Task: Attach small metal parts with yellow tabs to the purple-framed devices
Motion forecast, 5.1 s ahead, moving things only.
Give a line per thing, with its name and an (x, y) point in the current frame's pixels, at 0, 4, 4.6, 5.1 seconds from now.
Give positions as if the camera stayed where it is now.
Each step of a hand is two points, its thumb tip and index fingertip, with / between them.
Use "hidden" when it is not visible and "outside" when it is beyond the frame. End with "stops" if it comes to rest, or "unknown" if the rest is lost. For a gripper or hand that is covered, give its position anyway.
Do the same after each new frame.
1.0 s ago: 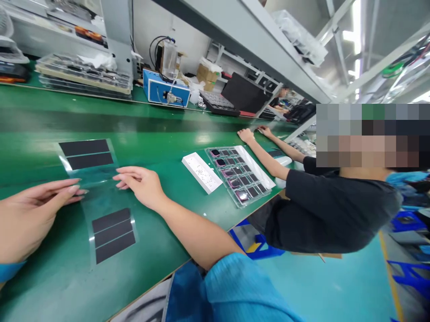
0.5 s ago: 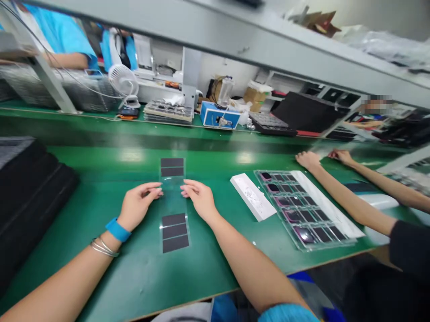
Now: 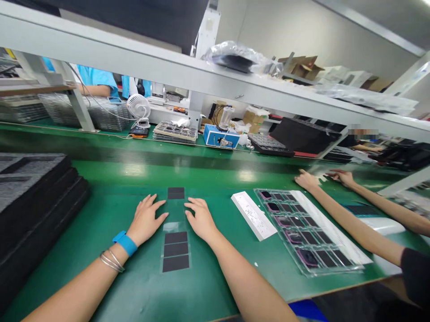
left hand: (165, 212)/(164, 201) (184, 227)/(190, 217) (174, 229)/(180, 207) (174, 229)/(180, 208)

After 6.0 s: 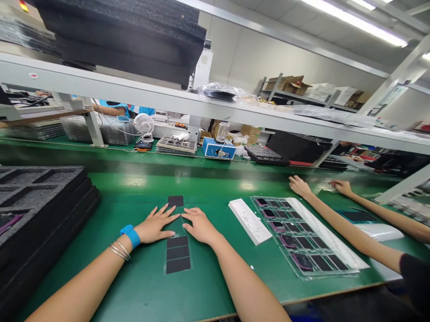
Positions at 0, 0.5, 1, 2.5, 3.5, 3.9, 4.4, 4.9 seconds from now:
right hand: (184, 225)/(181, 214) (177, 229)/(181, 207) (175, 231)/(179, 212) (194, 214)/(196, 205) unknown

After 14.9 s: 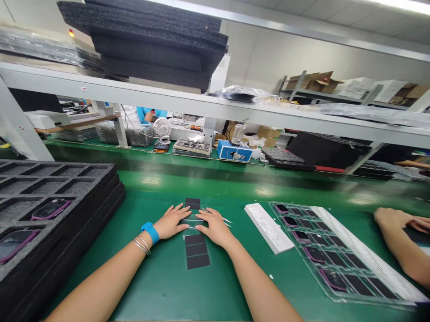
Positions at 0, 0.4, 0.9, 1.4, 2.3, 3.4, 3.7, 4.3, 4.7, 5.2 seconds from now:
left hand: (188, 226)/(193, 212) (186, 223)/(193, 212) (187, 221)/(191, 211) (186, 221)/(190, 214) (188, 220)/(190, 215) (188, 222)/(186, 221) (188, 221)/(186, 221) (190, 223)/(189, 217) (189, 220)/(187, 222) (189, 220)/(188, 223)
right hand: (196, 227)/(195, 215) (197, 220)/(196, 211) (199, 221)/(197, 213) (198, 221)/(196, 211) (198, 224)/(196, 215) (197, 225)/(196, 217) (198, 224)/(198, 217) (199, 220)/(197, 224) (198, 222)/(196, 222) (198, 221)/(195, 220)

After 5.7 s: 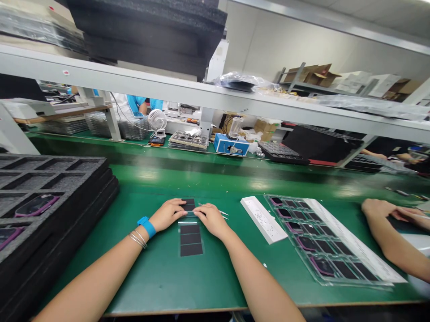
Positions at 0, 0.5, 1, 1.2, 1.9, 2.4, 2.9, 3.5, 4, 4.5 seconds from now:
clear film strip with black rectangular pads: (189, 224) (189, 224) (190, 224) (193, 224) (191, 221) (188, 217) (189, 214) (181, 221) stops
left hand: (186, 212)/(188, 214) (185, 211)/(188, 213) (185, 211)/(188, 213) (187, 214)/(189, 209) (187, 212)/(185, 216) (187, 213)/(185, 215) (188, 213)/(187, 214) (187, 218)/(187, 201) stops

